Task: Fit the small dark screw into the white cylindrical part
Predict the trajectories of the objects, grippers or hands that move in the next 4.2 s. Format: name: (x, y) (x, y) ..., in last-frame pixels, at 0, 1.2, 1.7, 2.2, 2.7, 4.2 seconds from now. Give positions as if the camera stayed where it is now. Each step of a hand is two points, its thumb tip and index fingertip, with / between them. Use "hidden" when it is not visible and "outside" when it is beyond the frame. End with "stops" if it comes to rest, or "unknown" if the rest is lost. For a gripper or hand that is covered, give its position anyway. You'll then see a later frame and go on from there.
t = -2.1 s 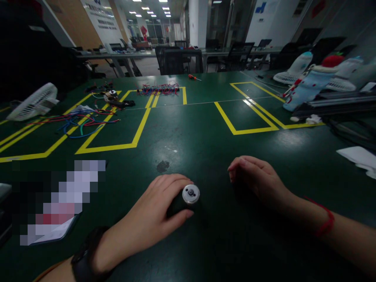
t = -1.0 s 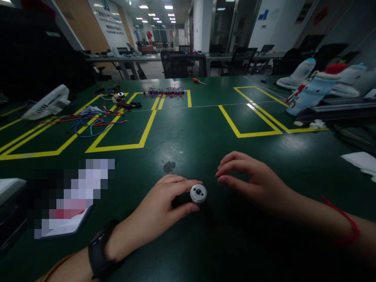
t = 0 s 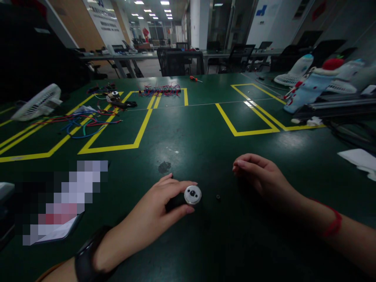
small dark screw: (218, 197) (195, 190) (193, 193) stops
right hand: (237, 163)/(236, 165) (202, 195)/(198, 190) (213, 193)/(214, 197) (233, 170)/(233, 179) (217, 185)/(213, 187) (240, 159)/(237, 159)

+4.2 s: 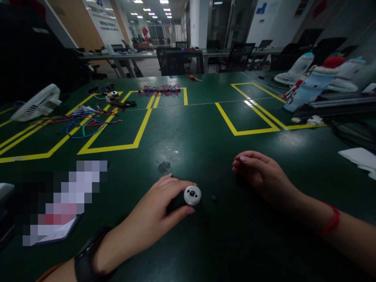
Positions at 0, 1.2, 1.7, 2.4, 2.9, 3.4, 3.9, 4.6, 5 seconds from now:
small dark screw: (214, 197) (195, 190) (193, 193) (193, 193) (193, 193) (212, 192) (214, 198) (214, 198) (201, 190)
right hand: (239, 158)/(237, 159) (200, 196)/(197, 192) (212, 195)/(216, 200) (228, 177)/(232, 187) (206, 197)/(202, 188) (215, 195)/(212, 193) (226, 188)/(221, 184) (225, 190)/(220, 186) (206, 196)/(201, 190)

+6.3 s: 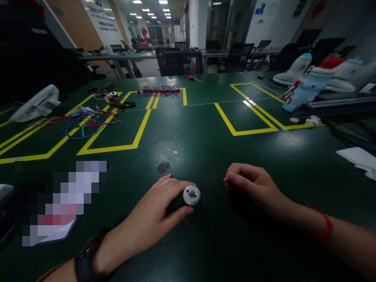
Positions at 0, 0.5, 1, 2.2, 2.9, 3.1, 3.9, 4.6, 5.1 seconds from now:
small dark screw: (192, 193) (192, 193) (204, 182) (213, 199) (210, 196) (193, 190) (193, 193) (193, 193) (193, 187)
right hand: (228, 176)/(228, 185) (211, 187)/(212, 191) (207, 188)/(204, 186) (230, 173)/(229, 173) (214, 200)/(208, 197) (199, 195)/(194, 191) (226, 180)/(230, 190) (216, 197)/(215, 199) (198, 192)/(195, 189)

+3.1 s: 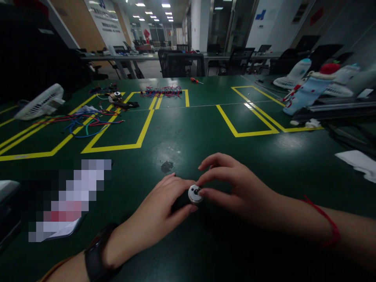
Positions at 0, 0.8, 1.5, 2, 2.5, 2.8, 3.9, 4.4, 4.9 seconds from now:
small dark screw: (197, 189) (197, 192) (197, 192) (198, 185) (216, 198) (218, 198) (204, 186) (197, 192) (197, 192)
right hand: (205, 193)/(200, 189) (231, 180)/(234, 189) (220, 196)/(218, 198) (204, 190)/(201, 187) (222, 202)/(217, 199) (238, 168)/(237, 170) (208, 191)/(204, 187) (202, 197)/(198, 190) (235, 170)/(235, 174)

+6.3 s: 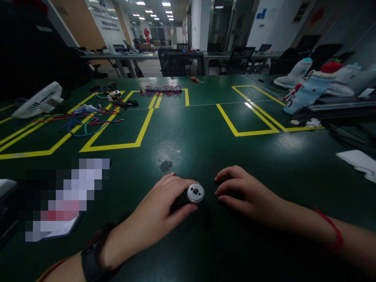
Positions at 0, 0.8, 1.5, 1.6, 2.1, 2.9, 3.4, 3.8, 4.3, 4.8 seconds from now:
small dark screw: (217, 196) (218, 198) (217, 197) (215, 190) (195, 191) (196, 191) (196, 191) (196, 191) (218, 191) (218, 197)
right hand: (223, 199)/(217, 197) (237, 168)/(235, 168) (223, 202)/(215, 196) (220, 195)/(214, 192) (199, 197)/(194, 191) (234, 172)/(234, 176) (229, 178)/(229, 182) (206, 199)/(198, 190) (223, 193)/(219, 191) (225, 201)/(218, 197)

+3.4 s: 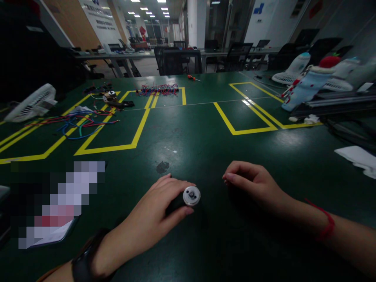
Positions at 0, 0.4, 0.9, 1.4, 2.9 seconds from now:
small dark screw: (192, 193) (192, 193) (215, 191) (216, 198) (191, 191)
right hand: (226, 178)/(226, 183) (203, 201)/(194, 192) (220, 194)/(216, 192) (223, 202)/(216, 197) (193, 199)/(190, 193)

